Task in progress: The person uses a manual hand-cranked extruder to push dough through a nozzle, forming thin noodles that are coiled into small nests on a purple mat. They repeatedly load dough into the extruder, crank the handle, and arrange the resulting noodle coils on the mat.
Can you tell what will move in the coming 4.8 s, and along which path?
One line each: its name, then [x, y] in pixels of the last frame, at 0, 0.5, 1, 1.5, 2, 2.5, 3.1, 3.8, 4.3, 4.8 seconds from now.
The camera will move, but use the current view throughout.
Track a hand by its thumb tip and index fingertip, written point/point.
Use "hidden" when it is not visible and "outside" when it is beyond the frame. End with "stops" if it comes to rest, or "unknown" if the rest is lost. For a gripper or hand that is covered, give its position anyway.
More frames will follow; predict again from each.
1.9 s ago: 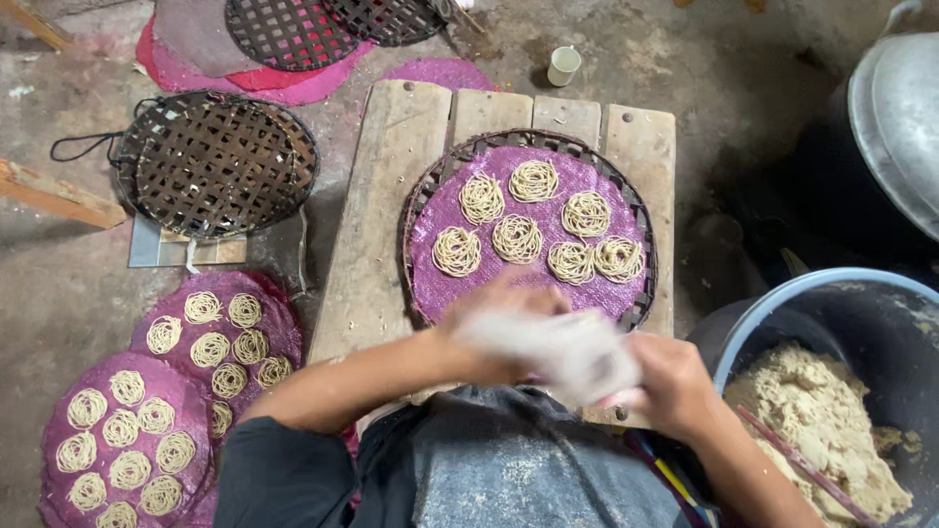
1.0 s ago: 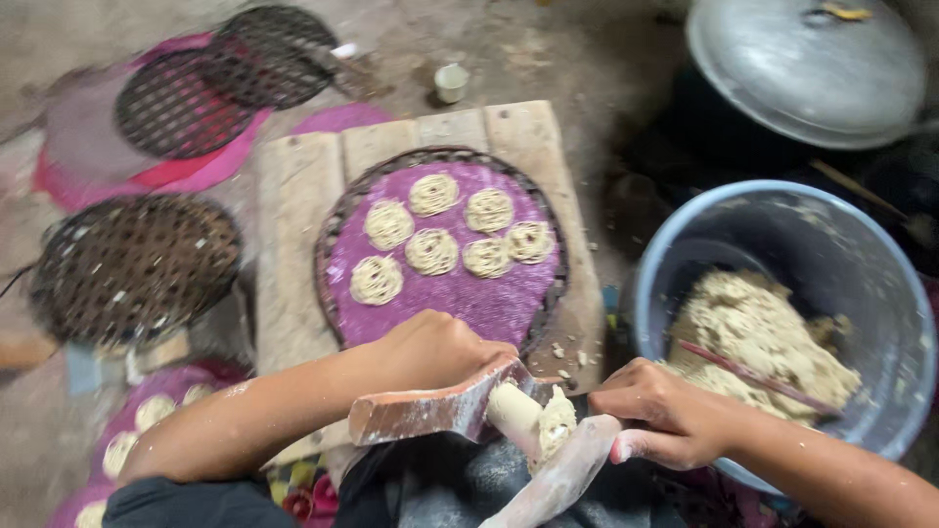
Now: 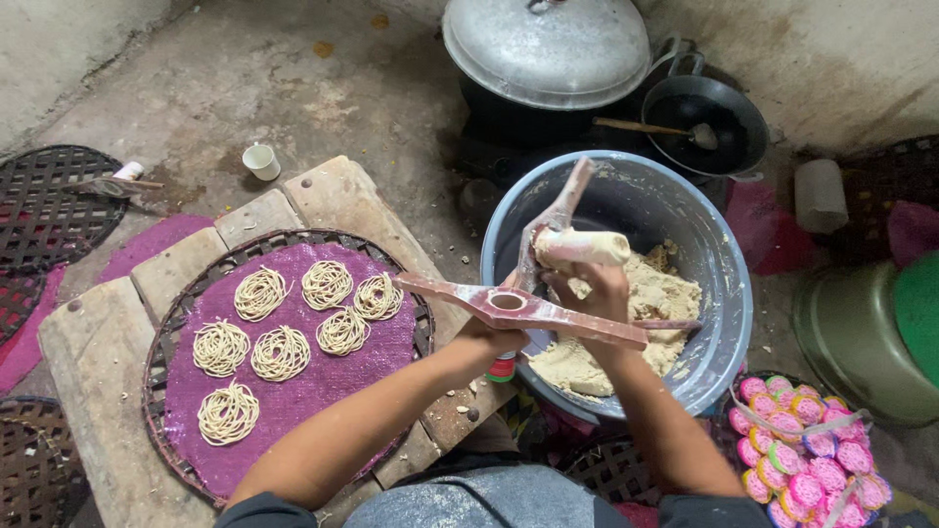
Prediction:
wooden noodle press barrel with handles and red-green nozzle: [508, 305] [519, 311] [468, 296] [454, 301] [463, 297] [502, 302] [500, 294] [503, 294] [494, 283] [500, 279]
wooden noodle press plunger with handles: [549, 242] [518, 239] [497, 229] [490, 241] [501, 220] [541, 237] [542, 236] [542, 234] [528, 222] [534, 218]
left hand: [526, 339]/[534, 315] [527, 346]/[531, 323] [480, 335]/[488, 303] [478, 338]/[468, 275] [491, 320]/[491, 296] [532, 320]/[518, 271] [521, 321]/[516, 268] [532, 322]/[517, 279] [517, 304]/[509, 262] [522, 303]/[519, 277]
right hand: [546, 278]/[555, 249] [534, 268]/[525, 255] [610, 273]/[616, 264] [567, 291]/[563, 273] [567, 378]/[552, 359] [527, 360]/[518, 356] [513, 301]/[503, 292] [526, 333]/[529, 344] [494, 287]/[479, 284] [481, 286]/[473, 269]

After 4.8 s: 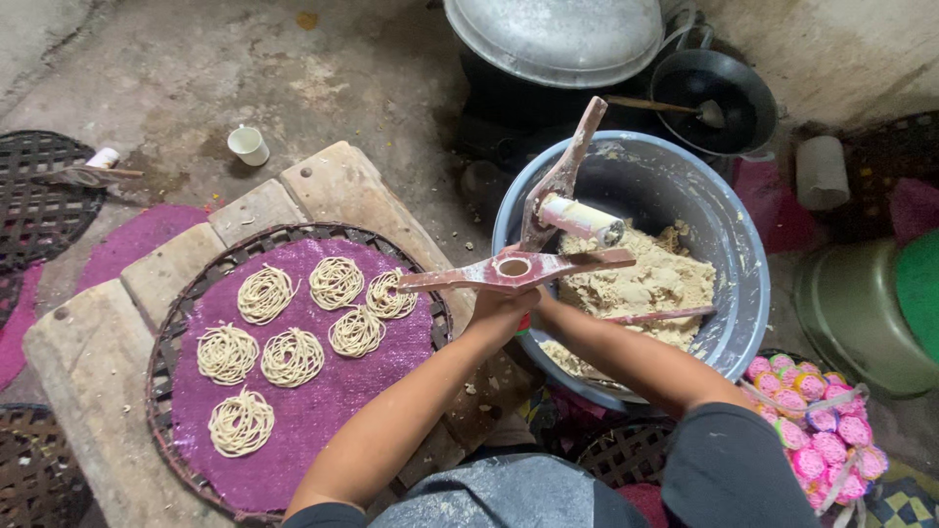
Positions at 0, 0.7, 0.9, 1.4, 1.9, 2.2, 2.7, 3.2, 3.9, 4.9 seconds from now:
wooden noodle press barrel with handles and red-green nozzle: [514, 270] [470, 252] [417, 293] [332, 384] [340, 364] [342, 343] [337, 412] [303, 443] [323, 437] [307, 288]
wooden noodle press plunger with handles: [549, 205] [497, 177] [432, 202] [347, 275] [337, 272] [349, 252] [369, 304] [318, 452] [372, 367] [372, 270]
rolled piece of dough: hidden [572, 310] [566, 280] [333, 384] [346, 358] [339, 339] [332, 409] hidden hidden hidden
round dark woven tray: [298, 371] [298, 371] [298, 371] [298, 371] [298, 371] [298, 371] [298, 371] [298, 371] [298, 371] [331, 324]
round purple mesh mat with noodle nests: [301, 373] [301, 373] [301, 373] [301, 373] [301, 373] [301, 373] [301, 373] [301, 373] [301, 373] [333, 329]
left hand: [537, 295]/[533, 267] [498, 263]/[480, 223] [451, 281]/[422, 253] [375, 371]/[307, 317] [365, 357]/[305, 316] [384, 353]/[367, 321] [392, 437]/[374, 375] [353, 440]/[321, 417] [373, 459]/[350, 422] [211, 420]/[185, 412]
right hand: [491, 276]/[482, 258] [580, 302]/[568, 301] [592, 279]/[607, 225] [349, 397]/[312, 378] [383, 350]/[355, 351] [559, 234]/[552, 217] [403, 289]/[383, 212] [334, 451]/[329, 472] [377, 357]/[340, 309] [417, 364]/[378, 324]

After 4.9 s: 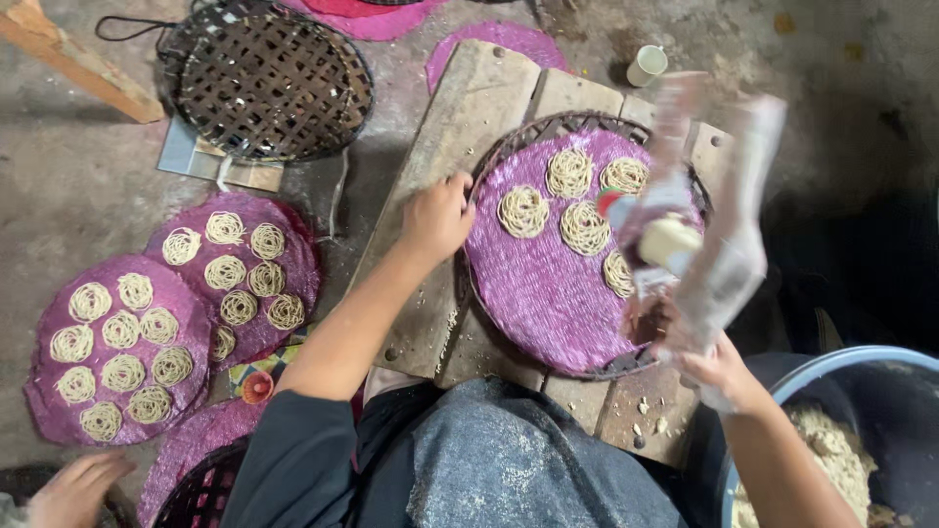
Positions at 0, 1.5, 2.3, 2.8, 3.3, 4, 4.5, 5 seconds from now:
wooden noodle press barrel with handles and red-green nozzle: [656, 220] [558, 248] [573, 232] [602, 290] [608, 283] [636, 289] [632, 289] [723, 329]
wooden noodle press plunger with handles: [719, 267] [603, 232] [620, 225] [657, 282] [649, 281] [677, 283] [678, 294] [771, 363]
left hand: [472, 209]/[467, 186] [496, 126]/[515, 132] [541, 210]/[547, 205] [518, 206]/[572, 184] [546, 149]/[576, 184] [571, 168]/[597, 198] [602, 228]/[615, 256] [544, 286]/[577, 262]
right hand: [667, 358]/[647, 294] [647, 278]/[643, 290] [653, 261]/[634, 284] [700, 320]/[641, 341] [678, 321]/[654, 350] [706, 315]/[697, 361] [715, 330]/[684, 341] [776, 413]/[695, 366]

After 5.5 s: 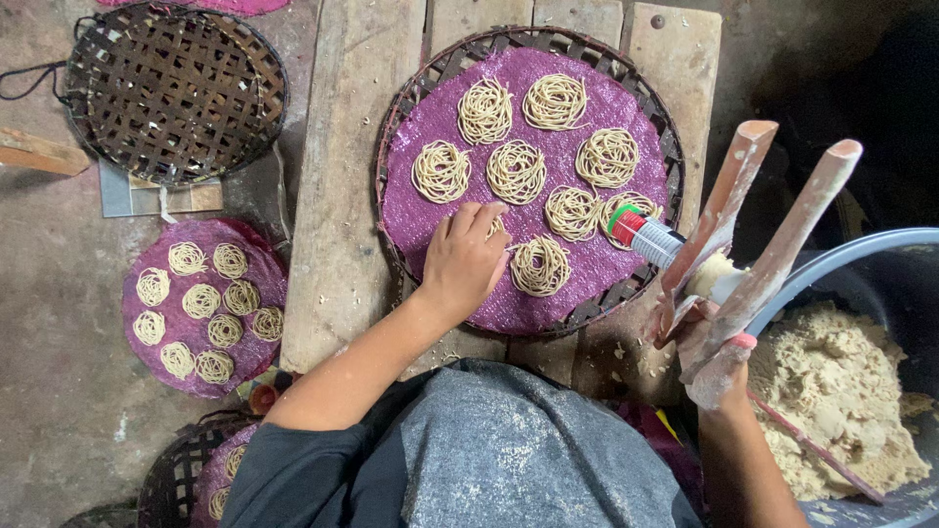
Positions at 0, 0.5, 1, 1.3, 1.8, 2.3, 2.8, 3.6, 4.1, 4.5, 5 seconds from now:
wooden noodle press barrel with handles and red-green nozzle: [687, 267] [697, 264] [699, 260] [706, 257] [716, 248] [687, 187] [700, 220] [694, 222] [658, 207] [749, 269] [803, 316]
wooden noodle press plunger with handles: [737, 301] [751, 295] [754, 291] [761, 287] [770, 279] [752, 216] [744, 243] [731, 288] [705, 259] [775, 335] [829, 387]
round dark woven tray: [530, 182] [530, 182] [530, 182] [530, 182] [531, 183] [547, 134] stops
round purple mesh mat with noodle nests: [525, 186] [525, 186] [525, 186] [525, 186] [527, 188] [545, 139] stops
round pink mesh mat: hidden hidden hidden hidden hidden hidden [341, 447] [370, 453] [271, 429] outside [546, 115]
left hand: [504, 258]/[506, 240] [537, 239]/[538, 231] [519, 241]/[534, 229] [523, 243]/[543, 230] [418, 270]/[391, 239] [395, 138]/[380, 115] [248, 302]/[236, 294] [371, 380]/[354, 409] [205, 363]/[209, 366] [421, 98]/[424, 62] [554, 218]/[565, 193]
right hand: [760, 353]/[671, 307] [763, 352]/[672, 301] [760, 354]/[669, 297] [766, 349]/[672, 298] [779, 339]/[679, 296] [758, 284]/[657, 253] [690, 270]/[622, 206] [701, 364]/[636, 269] [664, 319]/[604, 235] [728, 370]/[678, 265] [778, 413]/[727, 311]

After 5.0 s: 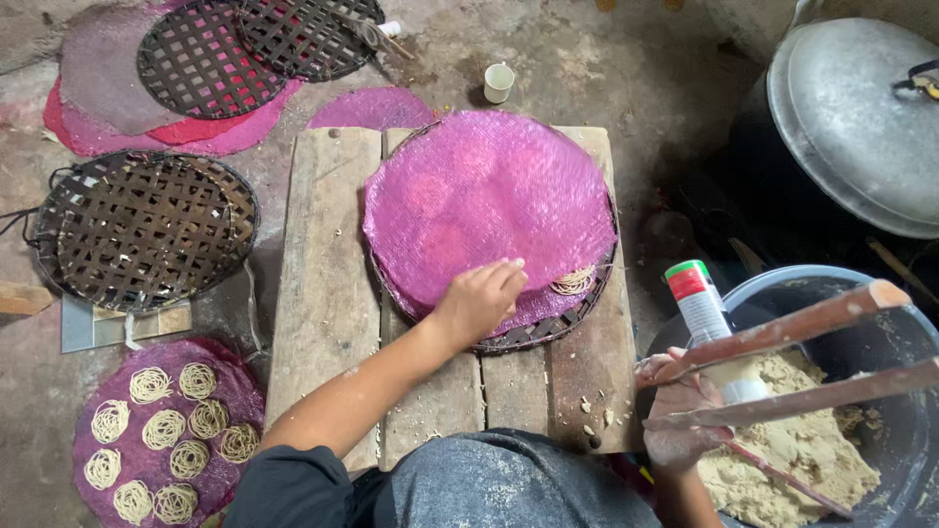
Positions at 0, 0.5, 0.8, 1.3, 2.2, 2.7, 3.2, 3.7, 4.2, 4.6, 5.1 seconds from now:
wooden noodle press barrel with handles and red-green nozzle: [726, 349] [570, 258] [471, 267] [478, 255] [477, 236] [484, 214] [446, 220] [435, 200] [432, 190] [430, 177] [497, 161]
wooden noodle press plunger with handles: [763, 408] [626, 258] [506, 244] [496, 233] [497, 210] [508, 197] [461, 195] [445, 174] [439, 162] [445, 156] [524, 148]
left hand: [509, 295]/[516, 273] [432, 216]/[467, 193] [342, 176]/[398, 187] [354, 181]/[393, 191] [437, 206]/[462, 211] [442, 240]/[451, 222] [303, 141]/[353, 157] [295, 136]/[335, 152] [294, 122]/[332, 137] [363, 141]/[419, 169] [385, 236]/[395, 200]
right hand: [730, 439]/[669, 356] [643, 282]/[599, 315] [539, 251]/[528, 257] [527, 248]/[556, 285] [524, 232]/[524, 229] [535, 221]/[530, 221] [501, 201]/[519, 243] [482, 184]/[502, 198] [477, 173]/[508, 192] [474, 169]/[483, 180] [550, 175]/[537, 207]

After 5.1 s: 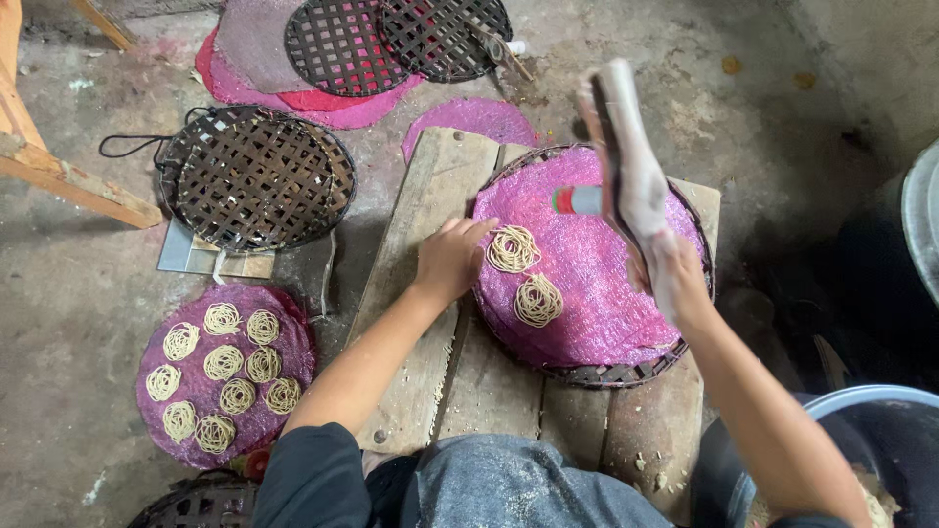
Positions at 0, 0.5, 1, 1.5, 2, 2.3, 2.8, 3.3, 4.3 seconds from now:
wooden noodle press barrel with handles and red-green nozzle: [610, 199] [729, 325] [745, 328] [750, 320] [754, 324] [752, 324] [753, 322] [752, 318] [506, 456]
wooden noodle press plunger with handles: [643, 194] [768, 336] [781, 343] [784, 336] [785, 340] [783, 341] [784, 337] [783, 334] [574, 494]
round dark woven tray: [593, 265] [590, 267] [588, 266] [585, 265] [586, 266] [586, 266] [586, 266] [583, 262] [601, 309]
round pink mesh mat: [590, 258] [589, 260] [587, 259] [585, 258] [581, 257] [580, 256] [582, 257] [580, 256] [599, 309]
left hand: [480, 242]/[499, 211] [481, 243]/[489, 233] [479, 224]/[487, 216] [474, 205]/[498, 175] [519, 277]/[534, 271] [523, 263]/[537, 253] [509, 244]/[531, 229] [496, 182]/[486, 177] [546, 456]/[540, 436]
right hand: [664, 227]/[637, 253] [778, 393]/[712, 380] [782, 397]/[709, 366] [782, 389]/[714, 360] [785, 392]/[717, 362] [785, 393]/[717, 366] [786, 395]/[714, 364] [786, 390]/[719, 360] [619, 508]/[621, 416]

